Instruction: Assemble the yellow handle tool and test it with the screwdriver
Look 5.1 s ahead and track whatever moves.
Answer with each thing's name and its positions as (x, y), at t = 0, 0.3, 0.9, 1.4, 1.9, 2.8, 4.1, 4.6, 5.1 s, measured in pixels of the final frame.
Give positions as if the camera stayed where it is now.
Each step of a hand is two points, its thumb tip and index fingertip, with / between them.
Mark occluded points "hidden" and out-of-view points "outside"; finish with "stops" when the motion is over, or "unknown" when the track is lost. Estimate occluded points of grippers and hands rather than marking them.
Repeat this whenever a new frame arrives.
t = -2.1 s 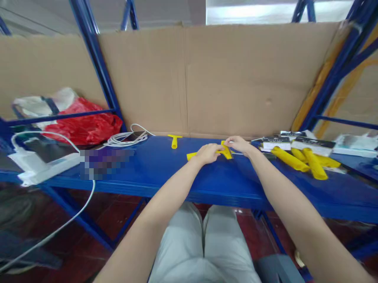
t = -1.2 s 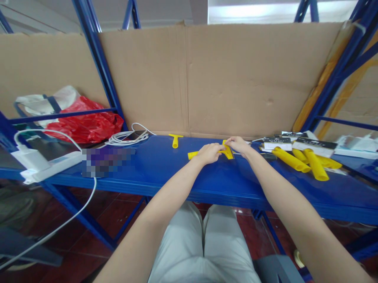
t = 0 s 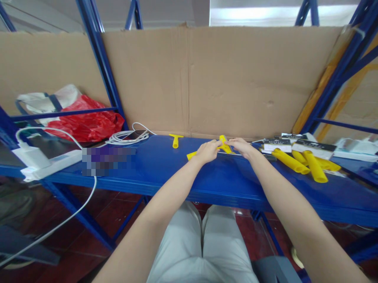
left hand: (217, 149)/(222, 146) (216, 150)/(221, 140) (212, 145)/(216, 136) (214, 140)/(213, 139) (218, 150)/(217, 148) (218, 149)/(216, 147) (218, 149)/(218, 147) (218, 148)/(218, 146) (219, 145)/(218, 142)
right hand: (221, 141)/(224, 145) (220, 142)/(223, 146) (245, 148)/(240, 146) (248, 151)/(242, 150) (245, 152)/(240, 148) (244, 151)/(241, 152) (222, 146)/(221, 146) (222, 144)/(221, 145) (222, 139)/(225, 135)

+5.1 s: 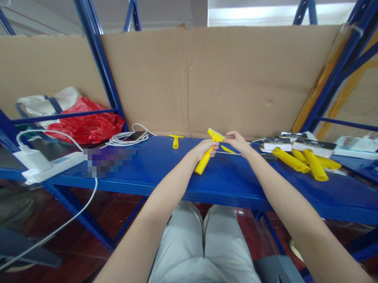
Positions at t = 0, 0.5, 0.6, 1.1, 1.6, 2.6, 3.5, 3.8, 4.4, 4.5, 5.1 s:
yellow T-shaped scraper handle: (209, 152) (208, 151) (207, 151) (206, 152) (204, 152) (202, 154) stops
black and yellow screwdriver: (242, 155) (242, 155) (242, 155) (243, 155) (241, 144) (260, 138) (260, 138) (260, 138) (256, 137) (256, 137) (250, 136)
left hand: (219, 144)/(218, 142) (217, 143)/(215, 141) (216, 144)/(214, 141) (212, 145)/(212, 143) (210, 144)/(210, 142) (208, 148)/(209, 145) stops
right hand: (222, 139)/(225, 135) (221, 140)/(226, 137) (224, 145)/(229, 139) (264, 160)/(260, 156) (257, 147)/(257, 142) (284, 125)/(286, 128) (284, 128)/(287, 129) (284, 128)/(289, 129) (282, 123)/(282, 128) stops

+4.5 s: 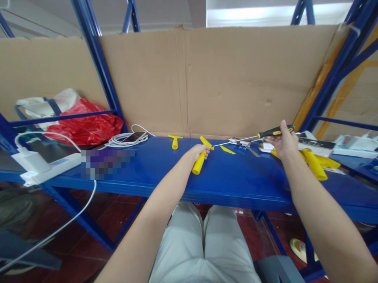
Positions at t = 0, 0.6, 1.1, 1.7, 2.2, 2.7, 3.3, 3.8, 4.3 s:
black and yellow screwdriver: (255, 137) (249, 136) (247, 135) (248, 135) (248, 137) (247, 134) stops

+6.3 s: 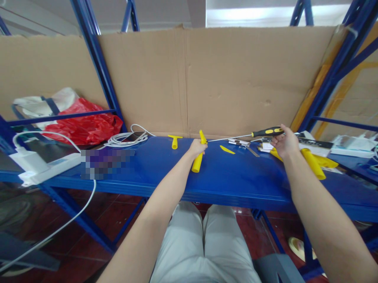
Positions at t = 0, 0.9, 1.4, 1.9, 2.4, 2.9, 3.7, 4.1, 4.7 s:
black and yellow screwdriver: (247, 135) (246, 134) (246, 133) (248, 137) (239, 145) (224, 151) stops
left hand: (206, 147)/(208, 146) (205, 148)/(207, 147) (205, 147)/(207, 146) (206, 147)/(208, 147) (203, 146)/(199, 138) (207, 150)/(213, 140) stops

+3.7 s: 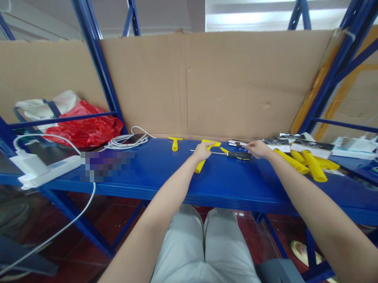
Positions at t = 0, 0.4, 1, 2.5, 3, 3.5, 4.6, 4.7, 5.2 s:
left hand: (208, 152)/(215, 143) (209, 153)/(214, 143) (209, 153)/(216, 142) (211, 151)/(220, 144) (210, 151)/(217, 142) (209, 149)/(216, 140) (211, 152)/(216, 134) (212, 152)/(215, 136) (214, 155)/(214, 140)
right hand: (246, 149)/(245, 149) (238, 148)/(237, 148) (240, 152)/(241, 151) (222, 146)/(222, 147) (220, 145)/(220, 145) (219, 143)/(221, 144) (247, 147)/(244, 148) (248, 149)/(244, 150) (246, 151)/(243, 151)

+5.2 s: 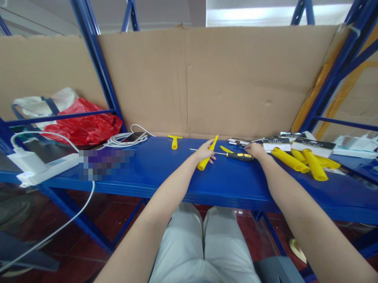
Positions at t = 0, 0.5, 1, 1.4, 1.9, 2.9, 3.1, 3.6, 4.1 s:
left hand: (214, 154)/(215, 138) (214, 154)/(216, 138) (215, 155)/(216, 139) (214, 155)/(217, 139) (215, 156)/(217, 139) (216, 154)/(216, 138) (217, 151)/(215, 137) (221, 154)/(222, 138) (223, 154)/(223, 139)
right hand: (246, 150)/(243, 150) (245, 150)/(244, 152) (242, 150)/(244, 151) (246, 150)/(244, 151) (245, 150)/(243, 151) (245, 151)/(244, 153) (242, 145)/(240, 144) (225, 140)/(228, 137) (224, 141)/(227, 136)

